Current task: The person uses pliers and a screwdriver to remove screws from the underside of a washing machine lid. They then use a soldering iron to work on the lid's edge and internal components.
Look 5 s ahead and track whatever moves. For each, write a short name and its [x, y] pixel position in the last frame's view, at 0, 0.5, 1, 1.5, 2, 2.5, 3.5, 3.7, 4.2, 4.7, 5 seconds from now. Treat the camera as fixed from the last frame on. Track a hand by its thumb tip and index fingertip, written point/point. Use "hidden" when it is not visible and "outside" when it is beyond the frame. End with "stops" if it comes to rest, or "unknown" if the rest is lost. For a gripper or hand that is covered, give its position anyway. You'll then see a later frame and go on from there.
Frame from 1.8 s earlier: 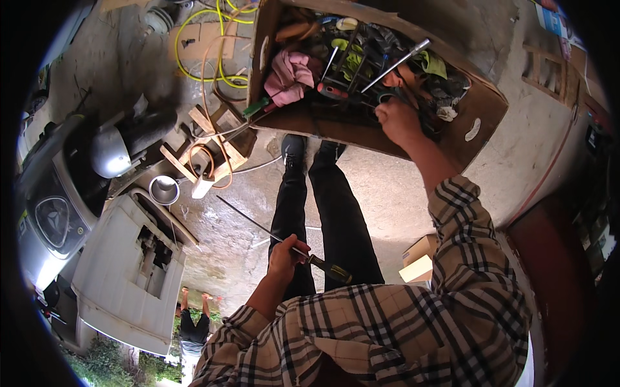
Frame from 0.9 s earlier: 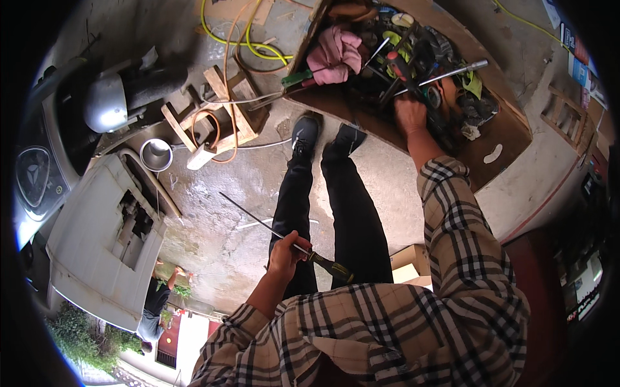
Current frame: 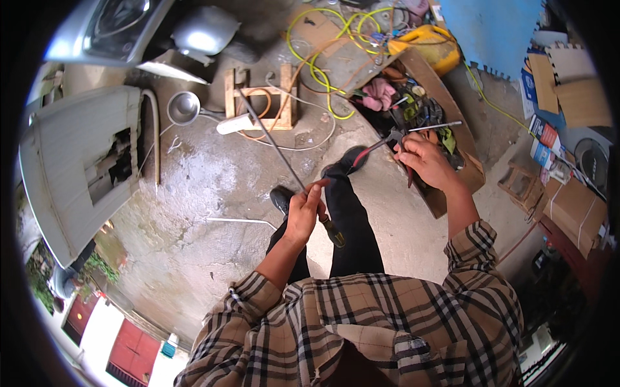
long screwdriver with yellow-black handle: [295, 180] [195, 250] [123, 229] [56, 251] [50, 253] [51, 244] [52, 242] [52, 242] [41, 211] stops
red-handled cutting pliers: [403, 155] [214, 236] [127, 235] [66, 205] [63, 203] stops
left hand: [318, 184]/[329, 184] [201, 255]/[214, 265] [129, 240]/[139, 238] [58, 253]/[62, 256] [39, 228]/[41, 229] [39, 222]/[40, 220] [40, 217]/[41, 215] stops
right hand: [402, 156]/[405, 154] [211, 235]/[216, 231] [124, 233]/[131, 237] [70, 209]/[70, 207] [69, 208]/[68, 211] [62, 209]/[62, 212] stops

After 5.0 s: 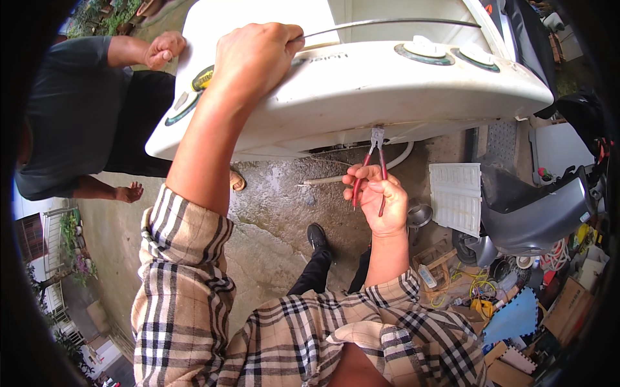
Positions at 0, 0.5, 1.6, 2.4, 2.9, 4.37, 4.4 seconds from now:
red-handled cutting pliers: [376, 157] [379, 157] [381, 155] [387, 156] [394, 158] [393, 153] [390, 154]
left hand: [304, 40]/[292, 40] [307, 51]/[296, 51] [302, 36]/[296, 36] [290, 29]/[278, 33] [300, 50]/[302, 39] [282, 40]/[289, 37] [277, 42]/[287, 39]
right hand: [377, 184]/[360, 173] [374, 191]/[366, 188] [380, 183]/[369, 162] [390, 185]/[372, 169] [400, 184]/[383, 170] [395, 181]/[377, 168] [395, 182]/[376, 168]

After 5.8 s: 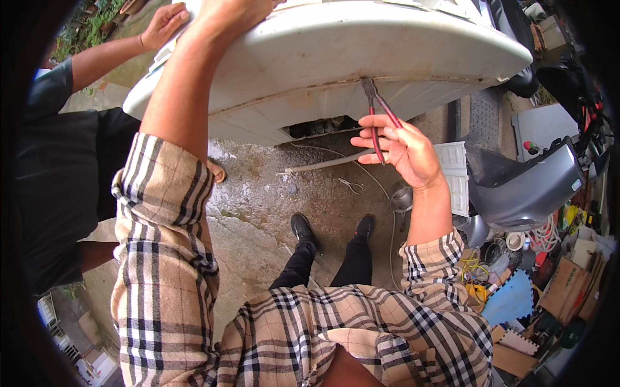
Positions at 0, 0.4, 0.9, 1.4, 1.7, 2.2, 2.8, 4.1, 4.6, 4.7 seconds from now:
long screwdriver with yellow-black handle: hidden outside [298, 12] [289, 18] [287, 19] [285, 23] [288, 31] [292, 29] [300, 31] [306, 29]
red-handled cutting pliers: [376, 106] [379, 111] [378, 119] [371, 122] [369, 122] [368, 122] [368, 125] [367, 124] [369, 126] [374, 127]
left hand: outside outside/[285, 4] [294, 16]/[285, 15] [284, 23]/[277, 21] [285, 23]/[278, 21] [280, 28]/[275, 24] [275, 35]/[272, 38] [279, 31]/[279, 41] [284, 39]/[282, 48] [288, 37]/[286, 47]
right hand: [389, 129]/[367, 122] [395, 130]/[375, 129] [390, 141]/[371, 138] [382, 147]/[368, 145] [382, 152]/[365, 154] [385, 145]/[365, 144] [382, 158]/[365, 155] [381, 147]/[361, 145] [378, 159]/[366, 156] [381, 159]/[369, 158]

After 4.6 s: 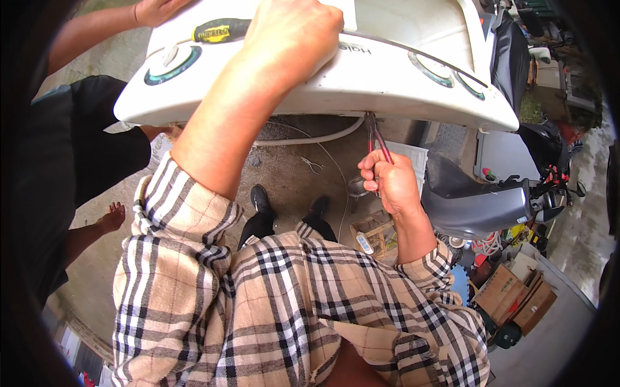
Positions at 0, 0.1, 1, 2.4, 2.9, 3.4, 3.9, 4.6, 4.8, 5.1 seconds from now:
long screwdriver with yellow-black handle: [346, 33] [352, 34] [231, 10] hidden outside outside outside outside outside outside
red-handled cutting pliers: [375, 138] [378, 140] [381, 133] [359, 116] [361, 117] [407, 154] [417, 137] [419, 118] [417, 122] [415, 125]
left hand: [327, 35]/[319, 42] [332, 36]/[324, 43] [334, 6]/[324, 12] outside outside outside outside outside outside outside
right hand: [375, 169]/[367, 166] [377, 170]/[368, 168] [381, 155]/[378, 151] [361, 144]/[347, 135] [356, 144]/[350, 145] [397, 163]/[395, 159] [408, 156]/[402, 149] [419, 141]/[405, 131] [419, 146]/[403, 135] [417, 149]/[401, 138]

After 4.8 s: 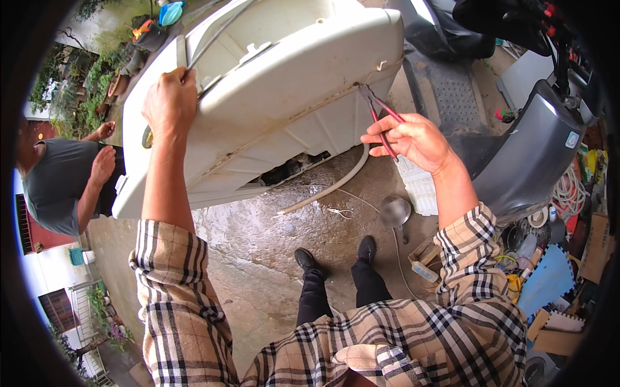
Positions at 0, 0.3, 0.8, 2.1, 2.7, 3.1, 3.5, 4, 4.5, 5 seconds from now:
long screwdriver with yellow-black handle: [190, 67] [185, 73] [189, 80] [194, 76] [190, 78] [190, 81] stops
red-handled cutting pliers: [378, 110] [375, 114] [376, 109] [371, 103] [366, 110] [367, 112] [368, 107] [369, 113] stops
left hand: [192, 71]/[186, 75] [188, 77]/[182, 82] [189, 85]/[184, 87] [187, 83]/[187, 88] [186, 84]/[186, 88] [185, 88]/[185, 90] [192, 84]/[186, 84] [186, 89]/[185, 91] [191, 85]/[185, 84] [192, 86]/[186, 85]
right hand: [395, 131]/[374, 132] [394, 135]/[373, 135] [397, 114]/[380, 124] [383, 126]/[378, 130] [378, 123]/[376, 123] [386, 113]/[368, 123] [379, 124]/[379, 129] [385, 112]/[372, 123] [370, 113]/[367, 128] [386, 135]/[365, 133]

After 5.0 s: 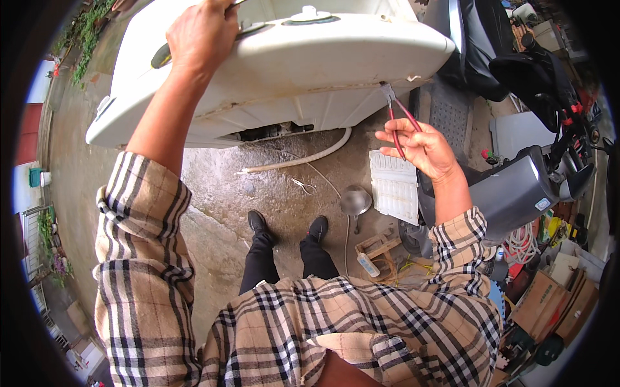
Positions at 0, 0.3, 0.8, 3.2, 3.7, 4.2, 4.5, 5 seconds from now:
long screwdriver with yellow-black handle: [235, 4] [231, 9] [161, 61] hidden hidden [177, 53] [242, 6] [237, 10]
red-handled cutting pliers: [396, 107] [394, 107] [395, 108] [396, 111] [395, 110] [395, 114] [386, 129] [378, 122]
right hand: [408, 135]/[389, 124] [405, 124]/[388, 124] [412, 123]/[392, 127] [412, 119]/[386, 118] [403, 119]/[386, 122] [390, 134]/[386, 132] [381, 147]/[373, 142] [377, 147]/[362, 127]

